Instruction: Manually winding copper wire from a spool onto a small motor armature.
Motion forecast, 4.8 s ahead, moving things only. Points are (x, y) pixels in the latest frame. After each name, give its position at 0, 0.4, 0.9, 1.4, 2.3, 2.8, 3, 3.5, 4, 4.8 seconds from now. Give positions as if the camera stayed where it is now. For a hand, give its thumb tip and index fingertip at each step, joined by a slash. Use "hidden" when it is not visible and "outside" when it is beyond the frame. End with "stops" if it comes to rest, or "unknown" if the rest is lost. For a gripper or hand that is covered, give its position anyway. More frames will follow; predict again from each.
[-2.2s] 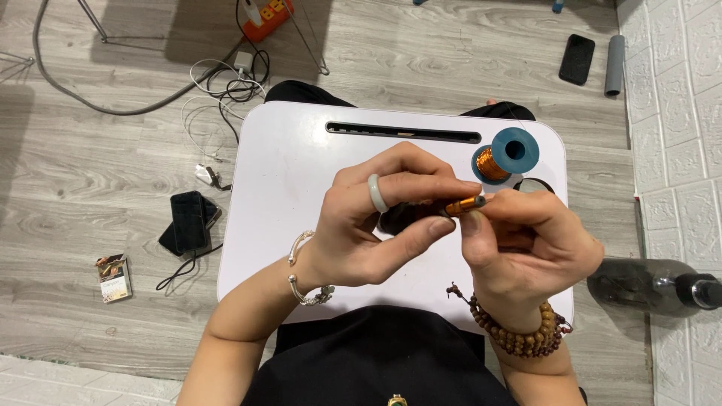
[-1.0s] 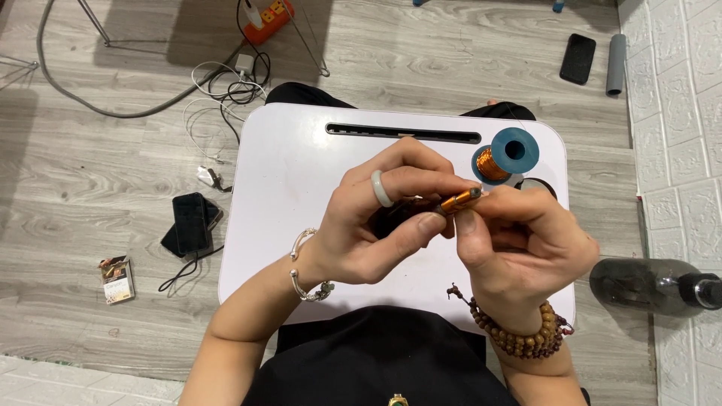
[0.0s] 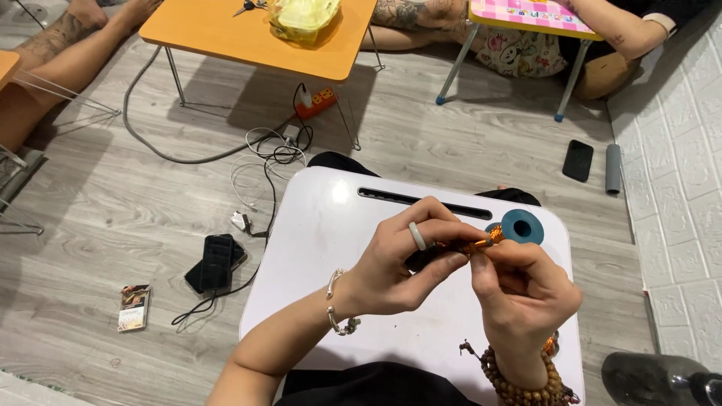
left hand: (461, 262)/(479, 238) (457, 266)/(477, 242) (460, 270)/(477, 239) (456, 260)/(480, 238) (460, 256)/(477, 226) (458, 257)/(479, 232) (454, 258)/(479, 238) (454, 267)/(475, 241) (454, 264)/(467, 234) (443, 272)/(477, 249)
right hand: (477, 259)/(486, 255) (477, 264)/(487, 260) (475, 264)/(487, 260) (470, 262)/(483, 260) (472, 256)/(482, 252) (474, 259)/(487, 255) (473, 263)/(484, 260) (473, 266)/(487, 260) (467, 255)/(477, 252) (461, 266)/(475, 264)

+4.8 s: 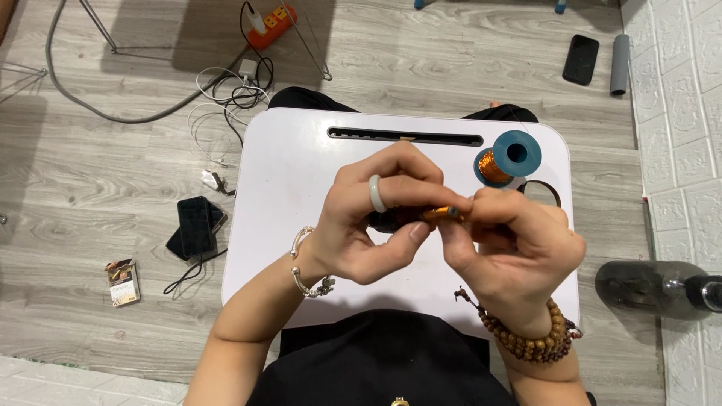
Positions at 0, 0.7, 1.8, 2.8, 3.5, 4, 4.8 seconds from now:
small motor armature with copper windings: (413, 217) (406, 228) (416, 217) (417, 212) (408, 223) (388, 273) (387, 282)
left hand: (420, 236)/(456, 206) (404, 250)/(444, 231) (420, 225)/(455, 194) (431, 218)/(462, 188) (423, 224)/(455, 198) (389, 248)/(412, 235) (385, 259)/(403, 250)
right hand: (442, 223)/(457, 220) (440, 246)/(453, 231) (450, 232)/(464, 220) (451, 234)/(462, 227) (447, 232)/(458, 222) (393, 255)/(395, 253) (391, 263)/(392, 263)

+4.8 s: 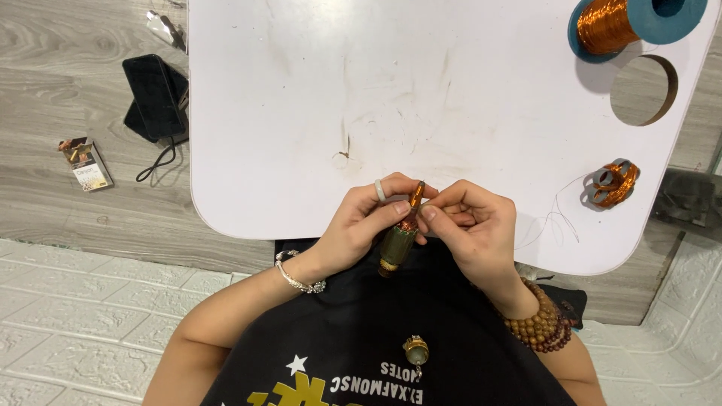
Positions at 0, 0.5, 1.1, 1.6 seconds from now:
left hand: (405, 204)/(428, 191) (406, 209)/(426, 194) (414, 229)/(415, 196) (408, 223)/(418, 196)
right hand: (412, 210)/(413, 209) (421, 211)/(424, 212) (421, 220)/(424, 224) (419, 223)/(421, 225)

